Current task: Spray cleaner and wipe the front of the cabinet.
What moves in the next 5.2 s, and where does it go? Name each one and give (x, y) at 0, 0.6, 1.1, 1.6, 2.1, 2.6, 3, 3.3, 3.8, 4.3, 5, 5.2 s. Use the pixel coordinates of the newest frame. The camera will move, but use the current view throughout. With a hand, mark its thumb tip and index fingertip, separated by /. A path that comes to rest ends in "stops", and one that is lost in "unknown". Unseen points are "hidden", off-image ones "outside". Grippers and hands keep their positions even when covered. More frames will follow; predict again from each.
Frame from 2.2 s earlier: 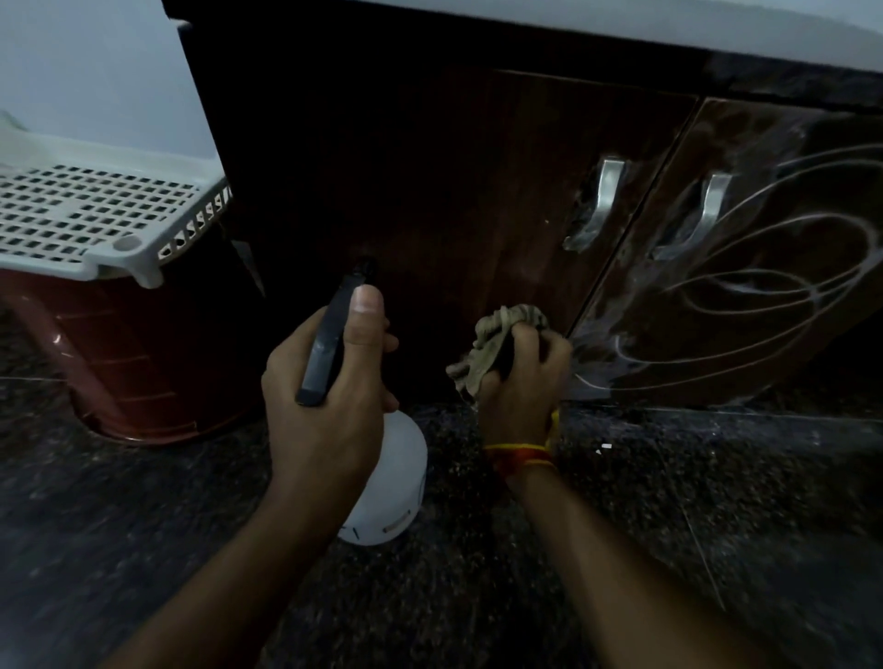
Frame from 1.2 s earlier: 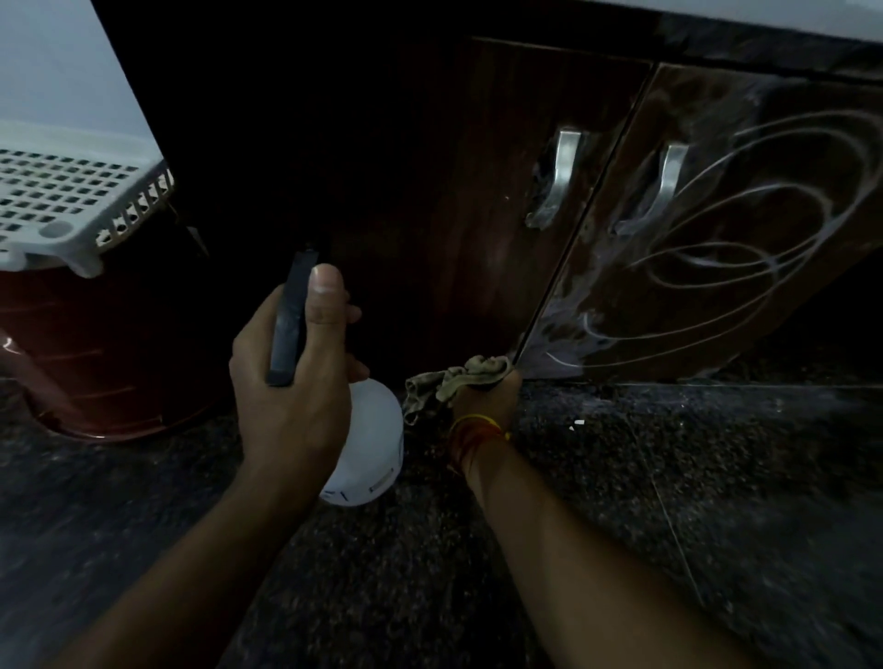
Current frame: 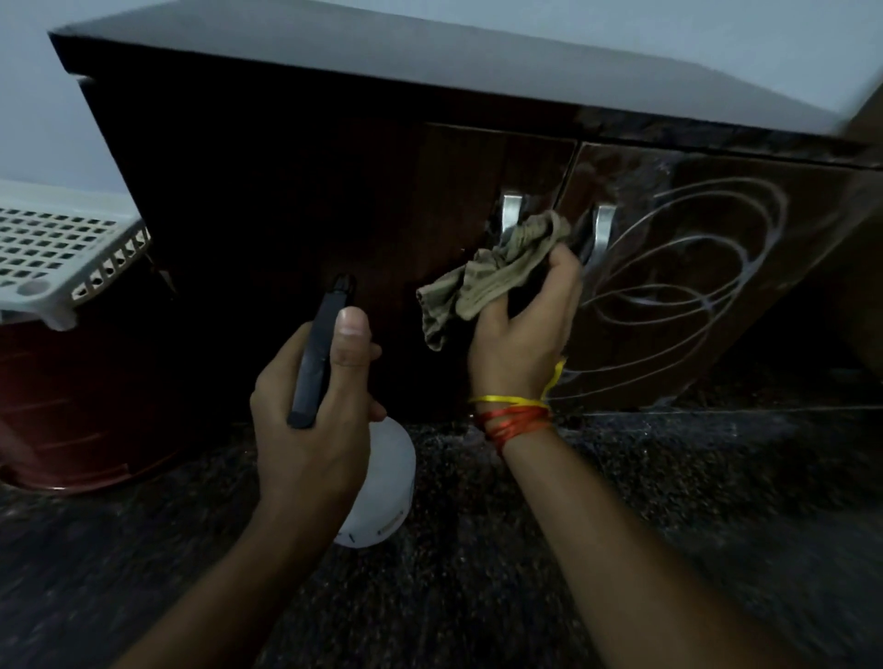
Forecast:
white spray bottle with black trigger head: (382, 462) (377, 467) (345, 467) (355, 468) (374, 460) (389, 463) (373, 464) (362, 466) (273, 473) (403, 463) (666, 436) (707, 429)
olive checked cleaning cloth: (494, 270) (490, 268) (488, 213) (470, 276) (470, 276) (517, 174) (509, 167) (447, 154) (429, 148) (440, 222) (706, 277) (747, 288)
left hand: (350, 310)/(377, 338) (342, 315)/(375, 343) (297, 311)/(339, 336) (309, 302)/(352, 337) (331, 305)/(370, 338) (349, 308)/(384, 336) (330, 314)/(367, 340) (324, 316)/(362, 347) (207, 302)/(269, 345) (363, 265)/(386, 307) (644, 291)/(625, 319) (680, 280)/(665, 310)
right hand: (502, 281)/(544, 242) (496, 257)/(535, 214) (479, 247)/(518, 178) (474, 316)/(473, 261) (478, 310)/(471, 263) (539, 197)/(586, 112) (528, 204)/(566, 116) (473, 181)/(479, 99) (455, 177)/(459, 93) (448, 215)/(407, 162) (726, 318)/(753, 226) (764, 322)/(797, 231)

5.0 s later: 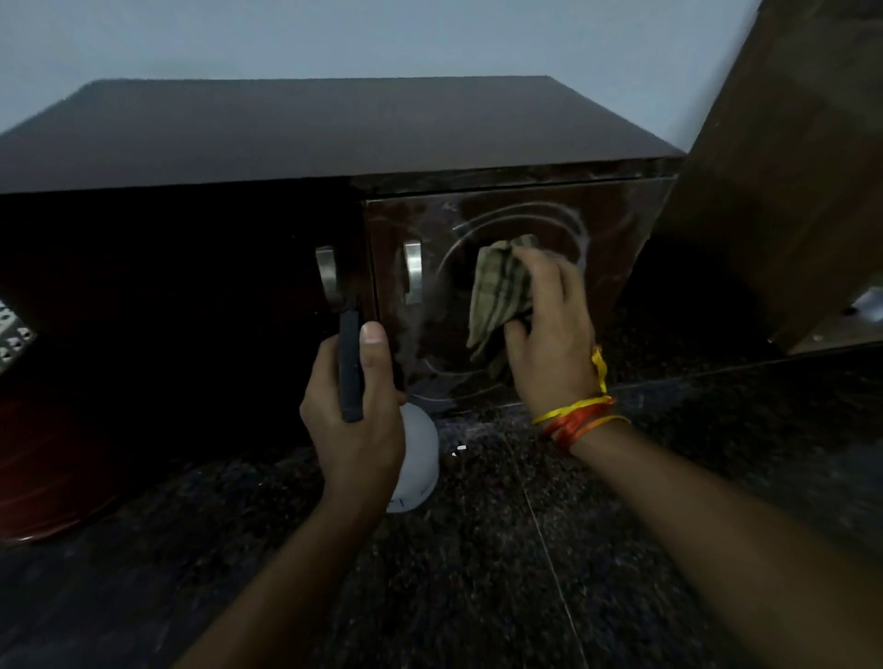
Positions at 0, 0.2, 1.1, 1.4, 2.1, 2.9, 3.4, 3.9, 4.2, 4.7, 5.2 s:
white spray bottle with black trigger head: (414, 441) (453, 430) (534, 447) (547, 482) (492, 545) (309, 585) (414, 540) (511, 431) (471, 419) (450, 416) (408, 412)
olive checked cleaning cloth: (498, 292) (534, 297) (611, 307) (637, 320) (641, 341) (573, 354) (625, 352) (612, 208) (552, 206) (527, 201) (463, 195)
left hand: (375, 332)/(390, 349) (408, 317)/(423, 337) (536, 302)/(512, 349) (577, 334)/(549, 393) (536, 406)/(514, 457) (424, 462)/(397, 507) (513, 435)/(495, 475) (503, 321)/(500, 351) (453, 321)/(458, 350) (430, 323)/(437, 348) (371, 307)/(387, 334)
right hand: (524, 323)/(521, 247) (557, 322)/(557, 247) (624, 329)/(636, 260) (651, 343)/(668, 276) (653, 362)/(671, 298) (586, 370)/(593, 308) (638, 367)/(658, 305) (623, 229)/(666, 166) (530, 231)/(593, 173) (503, 220)/(553, 157) (434, 230)/(451, 153)

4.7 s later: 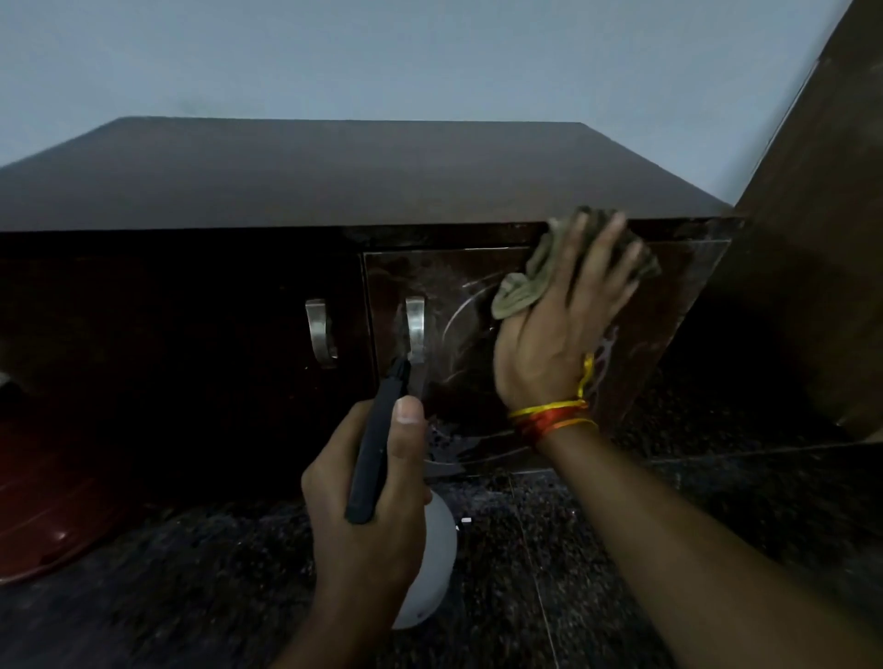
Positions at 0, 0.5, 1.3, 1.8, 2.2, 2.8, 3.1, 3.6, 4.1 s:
white spray bottle with black trigger head: (433, 538) (386, 518) (340, 528) (344, 531) (401, 520) (421, 512) (455, 505) (448, 503) (425, 510)
olive checked cleaning cloth: (552, 259) (477, 250) (405, 246) (419, 250) (472, 251) (684, 250) (645, 298) (633, 334) (577, 304)
left hand: (413, 422)/(430, 433) (350, 384)/(373, 410) (304, 387)/(334, 411) (304, 378)/(342, 394) (357, 376)/(385, 385) (381, 377)/(404, 387) (413, 367)/(437, 381) (412, 371)/(435, 390) (389, 387)/(415, 398)
right hand: (523, 278)/(585, 212) (443, 286)/(466, 204) (413, 289)/(367, 225) (420, 286)/(384, 226) (463, 292)/(438, 223) (673, 253)/(726, 197) (642, 309)/(689, 252) (627, 343)/(679, 298) (561, 327)/(606, 262)

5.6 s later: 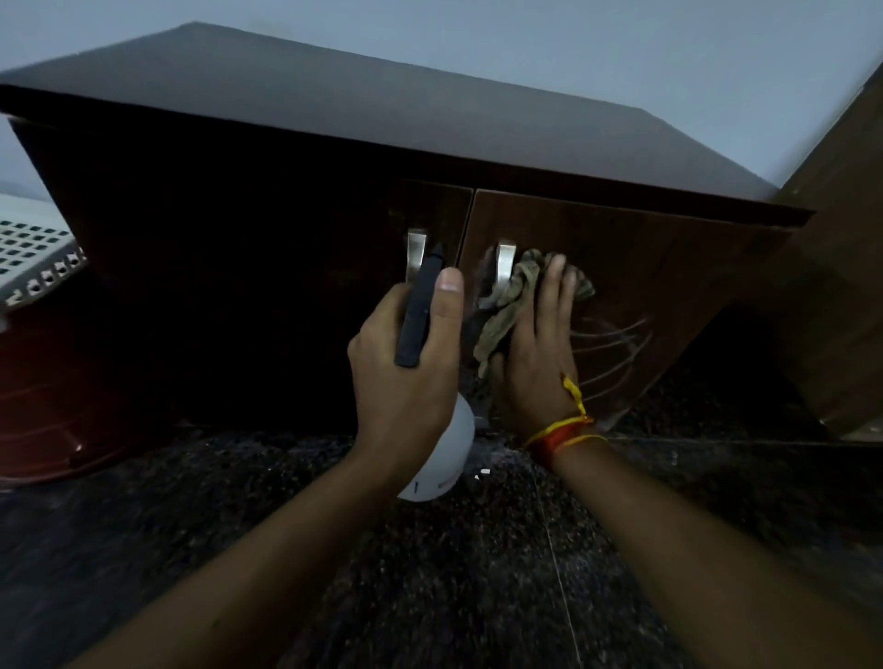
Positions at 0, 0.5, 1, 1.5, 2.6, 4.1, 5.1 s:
white spray bottle with black trigger head: (448, 439) (441, 437) (437, 441) (427, 433) (403, 447) (391, 453) (388, 457)
olive checked cleaning cloth: (513, 301) (519, 303) (492, 254) (478, 285) (475, 283) (478, 344) (449, 394)
left hand: (456, 272)/(455, 316) (439, 297)/(435, 329) (435, 301)/(435, 333) (416, 294)/(425, 324) (394, 315)/(400, 345) (388, 318)/(397, 348) (392, 330)/(395, 357)
right hand: (505, 334)/(538, 263) (543, 319)/(568, 270) (481, 292)/(497, 231) (468, 313)/(474, 287) (475, 301)/(480, 272) (509, 372)/(500, 324) (472, 403)/(467, 375)

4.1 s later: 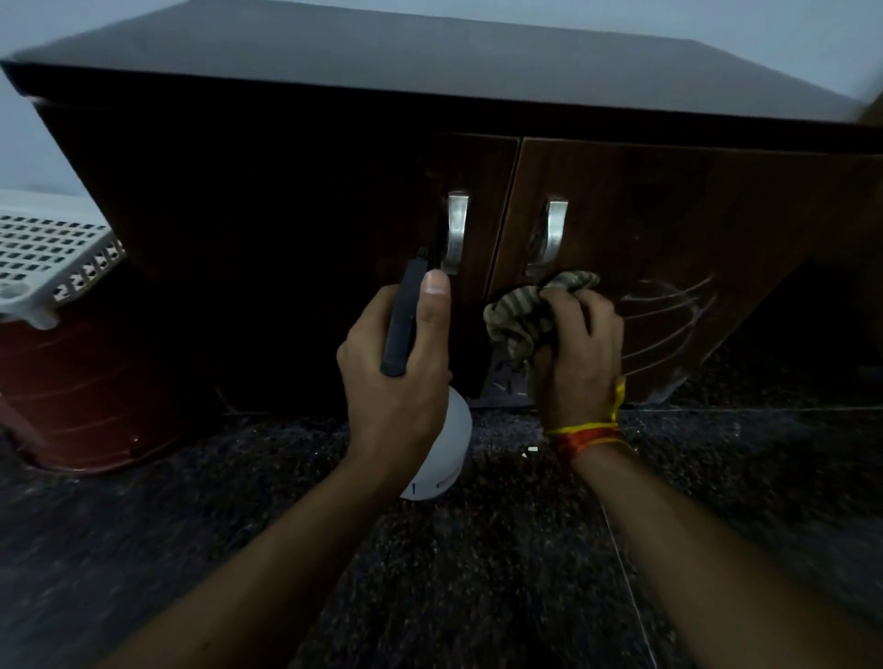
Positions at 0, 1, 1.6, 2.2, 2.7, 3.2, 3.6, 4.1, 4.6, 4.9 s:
white spray bottle with black trigger head: (448, 432) (445, 436) (441, 428) hidden hidden (472, 428) (500, 435) (512, 426) (532, 437) (530, 428)
olive checked cleaning cloth: (524, 314) (494, 370) (474, 394) (480, 405) (501, 401) (523, 396) (540, 397) (551, 378) (583, 320) (612, 290)
right hand: (560, 343)/(548, 292) (519, 378)/(513, 349) (494, 397)/(501, 381) (487, 412)/(504, 401) unknown

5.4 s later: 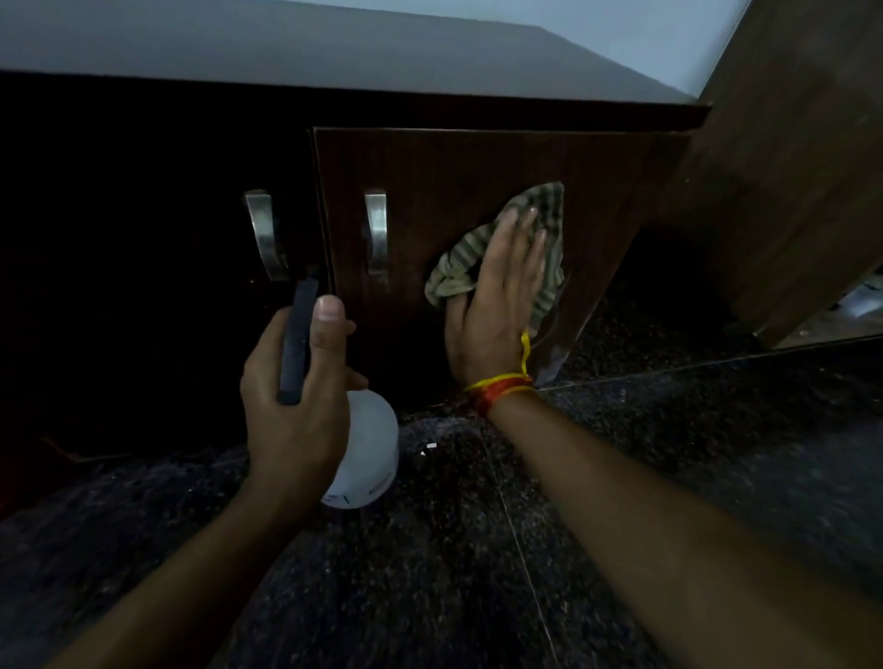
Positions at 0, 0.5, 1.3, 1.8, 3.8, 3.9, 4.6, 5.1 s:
white spray bottle with black trigger head: (362, 435) (368, 430) (371, 434) (378, 434) hidden hidden hidden (271, 468)
olive checked cleaning cloth: (486, 251) (506, 254) (521, 337) (541, 320) hidden hidden hidden (420, 311)
left hand: (322, 305)/(347, 319) (325, 300)/(350, 324) (337, 309)/(358, 333) (347, 311)/(367, 334) unknown
right hand: (467, 289)/(513, 213) (477, 282)/(537, 219) (523, 330)/(575, 319) (541, 314)/(593, 302) unknown

